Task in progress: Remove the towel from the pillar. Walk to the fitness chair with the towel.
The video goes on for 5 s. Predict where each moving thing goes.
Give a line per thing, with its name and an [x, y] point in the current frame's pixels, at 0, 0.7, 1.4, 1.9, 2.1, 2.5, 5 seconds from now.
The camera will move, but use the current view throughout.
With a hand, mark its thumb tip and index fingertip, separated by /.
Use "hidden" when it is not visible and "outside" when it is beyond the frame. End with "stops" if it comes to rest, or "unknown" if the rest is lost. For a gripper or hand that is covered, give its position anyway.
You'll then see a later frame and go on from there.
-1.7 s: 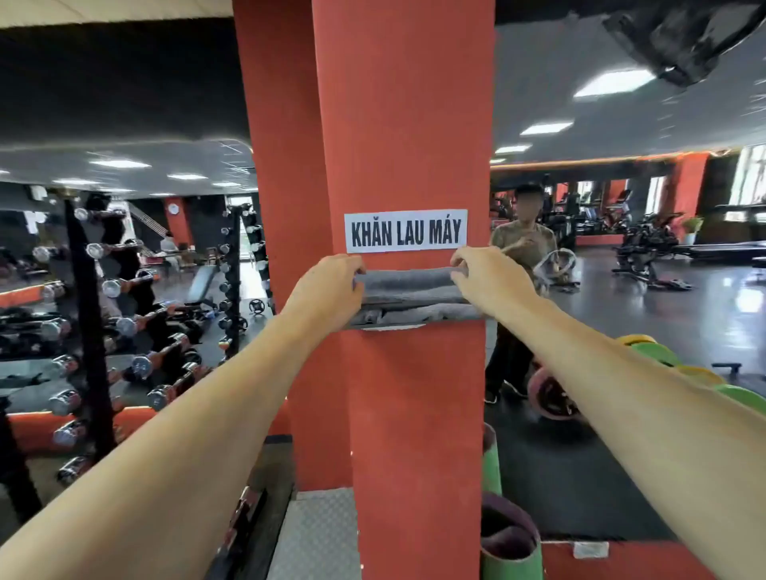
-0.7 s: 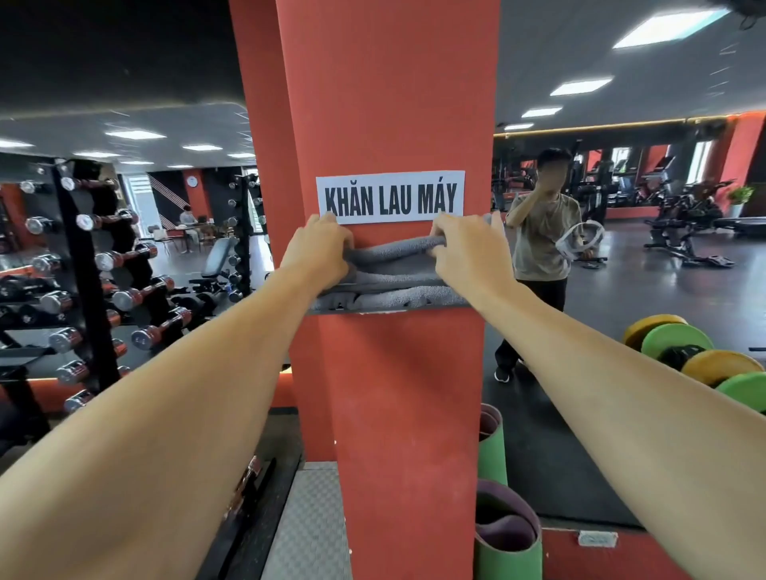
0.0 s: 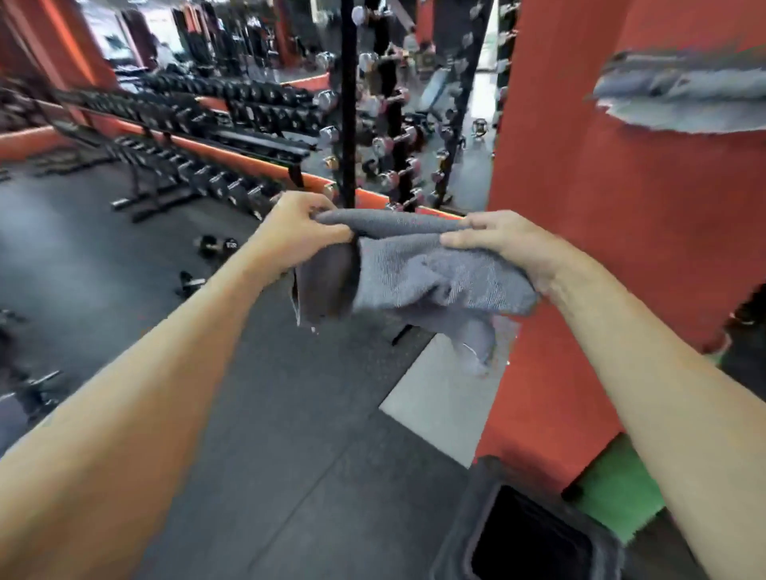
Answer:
gray towel: [407, 269] outside hidden hidden hidden hidden outside
left hand: [346, 235]/[343, 232] outside unknown
right hand: [437, 249]/[445, 250] outside unknown

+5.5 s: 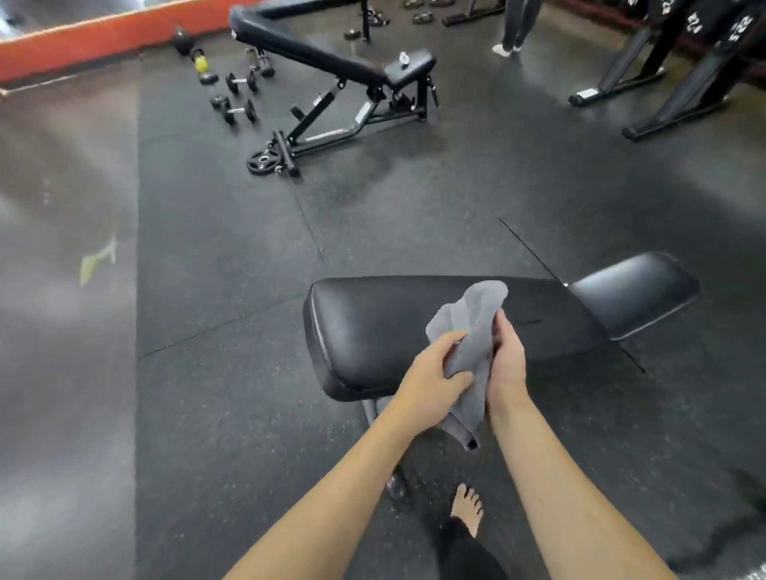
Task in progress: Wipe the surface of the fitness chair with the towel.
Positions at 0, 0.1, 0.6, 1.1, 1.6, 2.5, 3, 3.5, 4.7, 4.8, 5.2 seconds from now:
gray towel: [472, 353] [488, 319] [408, 324] [375, 319] [462, 313] [494, 309] [485, 312] [475, 315] [545, 308] [520, 310] [561, 308]
left hand: [467, 376]/[471, 338] [485, 345]/[488, 311] [371, 324]/[375, 319] [337, 292]/[325, 280] [354, 309]/[335, 290] [424, 298]/[418, 286] [399, 265]/[397, 260] [427, 294]/[413, 281] [495, 302]/[475, 285] stops

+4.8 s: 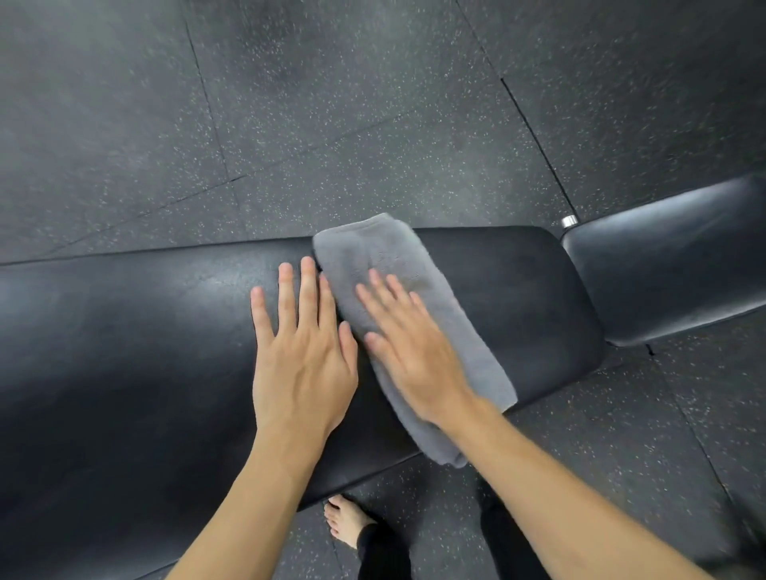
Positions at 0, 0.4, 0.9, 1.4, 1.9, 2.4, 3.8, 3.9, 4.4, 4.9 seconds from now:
gray towel: [413, 332] [526, 303] [403, 347] [555, 294] [451, 293] [495, 313] [652, 259] [737, 202] [614, 244] [667, 239]
left hand: [340, 320]/[316, 273] [334, 321]/[311, 271] [322, 314]/[304, 263] [379, 289]/[359, 246] [370, 284]/[351, 242] [376, 283]/[357, 240] [561, 257]/[545, 239] [566, 261]/[543, 242] stops
right hand: [377, 328]/[370, 283] [506, 281]/[510, 248] [354, 395]/[347, 344] [535, 268]/[536, 242] [433, 271]/[431, 232] [467, 299]/[483, 256] [667, 233]/[648, 242] [754, 193]/[747, 177] [580, 261]/[573, 232] [669, 194]/[663, 193]

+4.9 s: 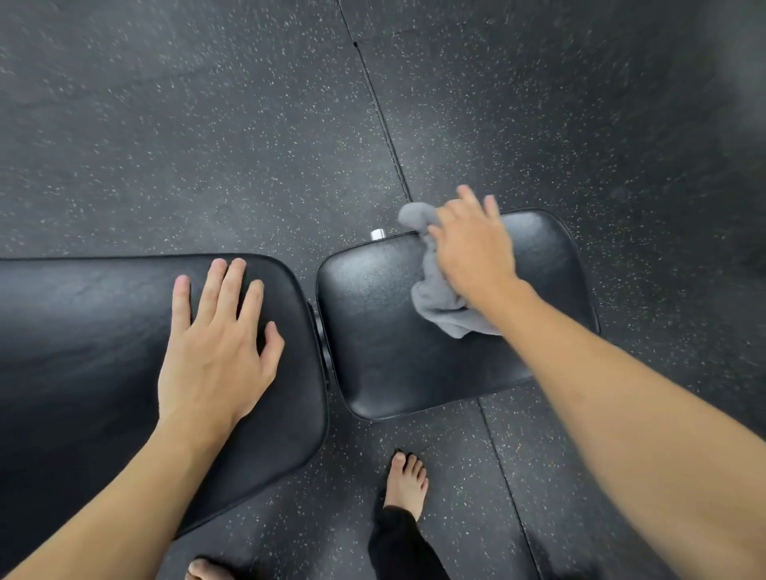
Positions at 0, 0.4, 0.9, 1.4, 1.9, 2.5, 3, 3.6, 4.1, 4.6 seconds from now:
gray towel: [440, 281] [383, 314] [523, 302] [372, 319] [561, 295] [530, 318] [389, 354] [369, 396] [160, 347] [246, 304]
left hand: [265, 321]/[242, 283] [264, 320]/[243, 284] [292, 319]/[280, 279] [330, 319]/[314, 285] [331, 323]/[308, 304] [314, 345]/[308, 322] [287, 364]/[289, 335] [231, 400]/[239, 362] [3, 395]/[9, 344] outside
right hand: [440, 225]/[446, 220] [357, 334]/[359, 287] [514, 293]/[519, 257] [324, 257]/[333, 255] [578, 234]/[571, 251] [514, 406]/[523, 326] [395, 422]/[360, 353] [359, 431]/[328, 422] [108, 409]/[147, 311] [196, 235]/[204, 255]

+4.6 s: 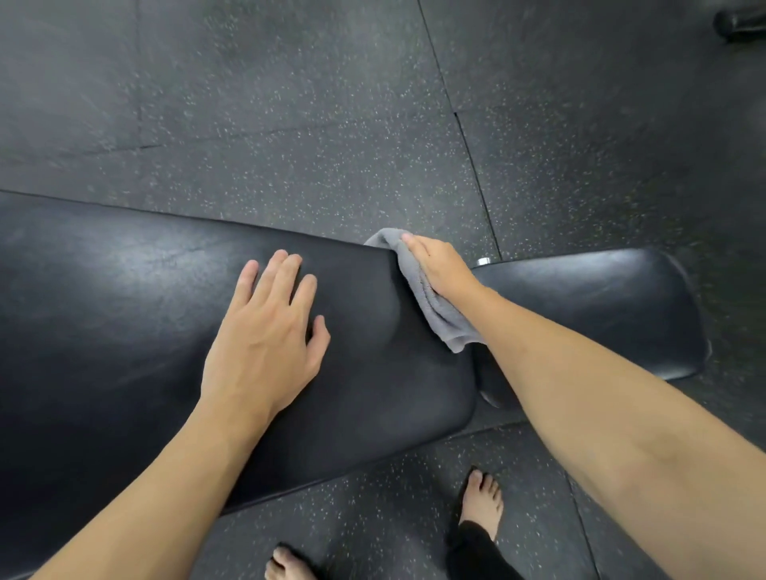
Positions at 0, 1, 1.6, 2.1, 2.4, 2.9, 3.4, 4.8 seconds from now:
gray towel: [425, 293] [400, 399] [308, 401] [276, 419] [191, 455] outside outside outside
left hand: [313, 315]/[296, 287] [291, 324]/[297, 301] [210, 404]/[219, 366] outside outside unknown
right hand: [405, 236]/[395, 254] [467, 510]/[478, 477] [276, 480]/[296, 391] [248, 492]/[259, 398] [164, 512]/[172, 423] outside outside outside

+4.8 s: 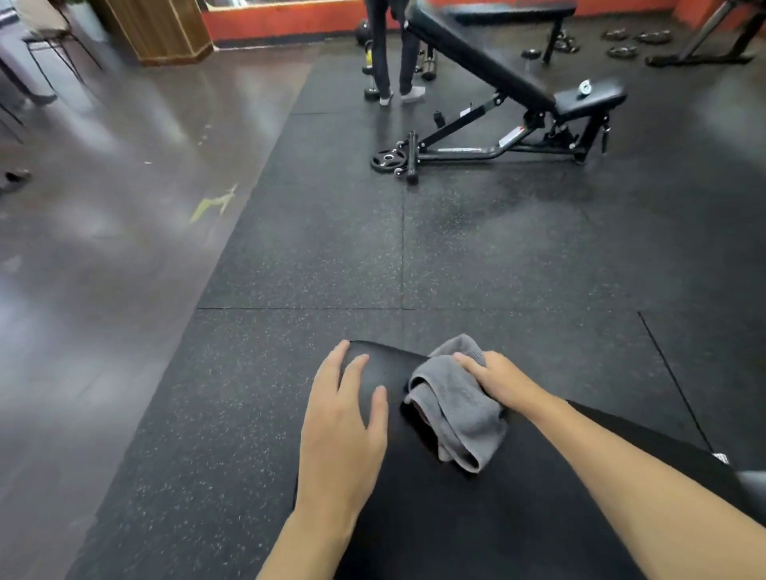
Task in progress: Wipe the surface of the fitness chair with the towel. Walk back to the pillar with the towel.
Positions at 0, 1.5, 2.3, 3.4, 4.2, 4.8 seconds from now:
gray towel: [457, 404] [586, 451] [707, 484] [736, 279] hidden hidden
left hand: [379, 390]/[366, 356] [504, 377]/[491, 393] [543, 388]/[529, 406] [759, 235]/[727, 232] unknown
right hand: [454, 358]/[456, 386] [541, 386]/[557, 408] [682, 425]/[672, 441] [749, 192]/[695, 84] unknown

